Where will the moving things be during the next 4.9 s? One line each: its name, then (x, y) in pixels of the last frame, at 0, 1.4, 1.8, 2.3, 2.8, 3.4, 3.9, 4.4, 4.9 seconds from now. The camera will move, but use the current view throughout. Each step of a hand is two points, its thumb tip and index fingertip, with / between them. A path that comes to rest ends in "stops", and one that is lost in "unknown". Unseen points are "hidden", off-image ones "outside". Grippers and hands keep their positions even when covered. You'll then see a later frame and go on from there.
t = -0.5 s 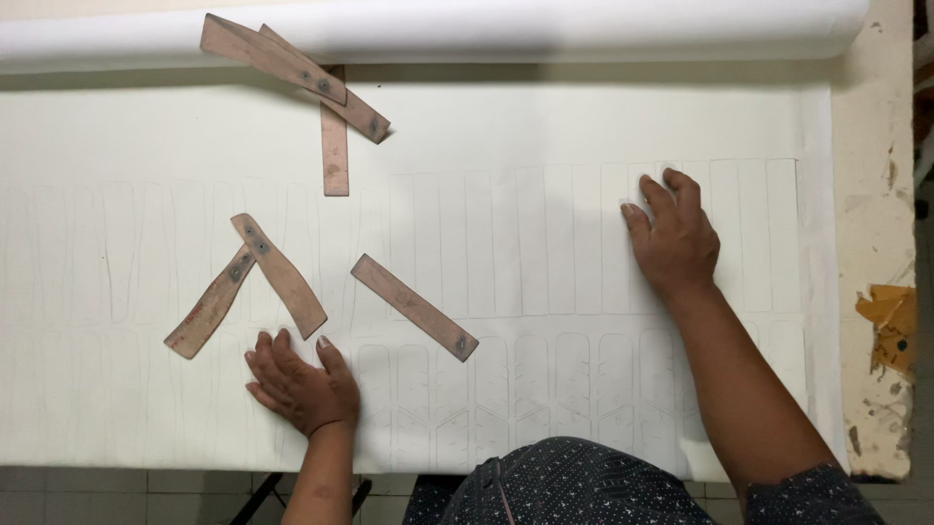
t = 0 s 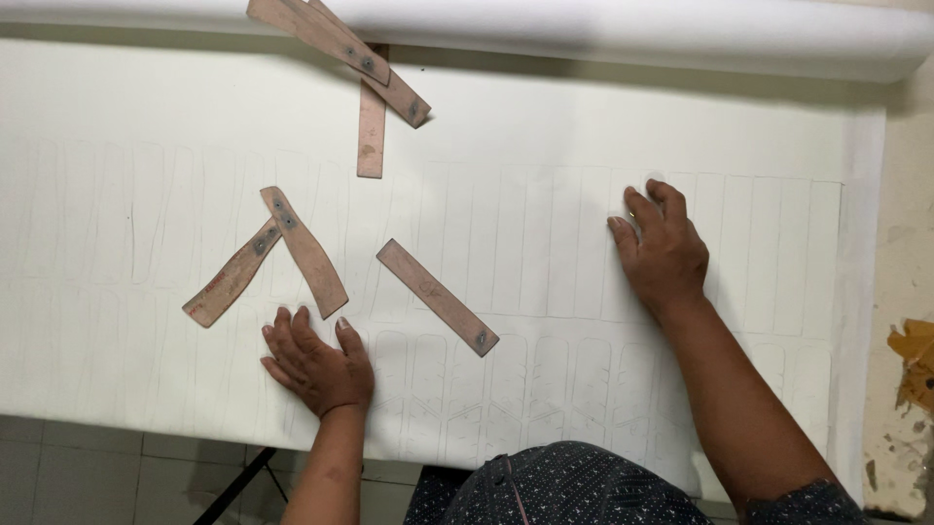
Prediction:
thin yellow pen refill: hidden hidden hidden hidden (500, 168) (473, 160) (504, 157) (500, 161) (537, 172)
right hand: (615, 221)/(630, 194) (474, 249)/(474, 210) (466, 250)/(467, 212) (470, 248)/(471, 211) (492, 155)/(479, 169) (456, 166)/(455, 160) (483, 162)/(489, 158) (480, 163)/(482, 160) (515, 175)/(520, 173)

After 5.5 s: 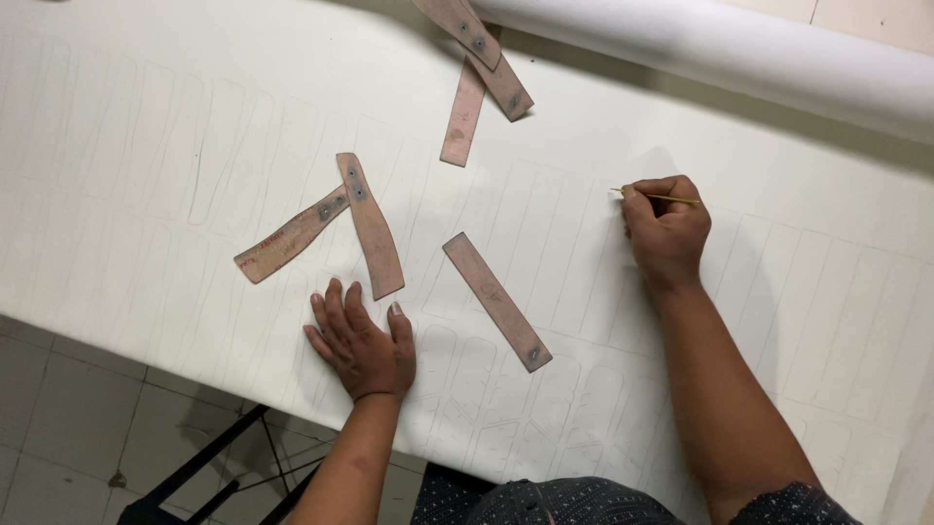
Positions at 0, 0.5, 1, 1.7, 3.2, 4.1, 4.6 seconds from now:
thin yellow pen refill: (655, 197) (687, 207) (684, 208) (734, 223) (796, 248) (871, 278) (855, 270)
right hand: (628, 190)/(636, 192) (660, 199)/(667, 202) (657, 205)/(664, 208) (706, 215)/(714, 217) (771, 235)/(778, 241) (843, 260)/(855, 265) (829, 253)/(837, 257)

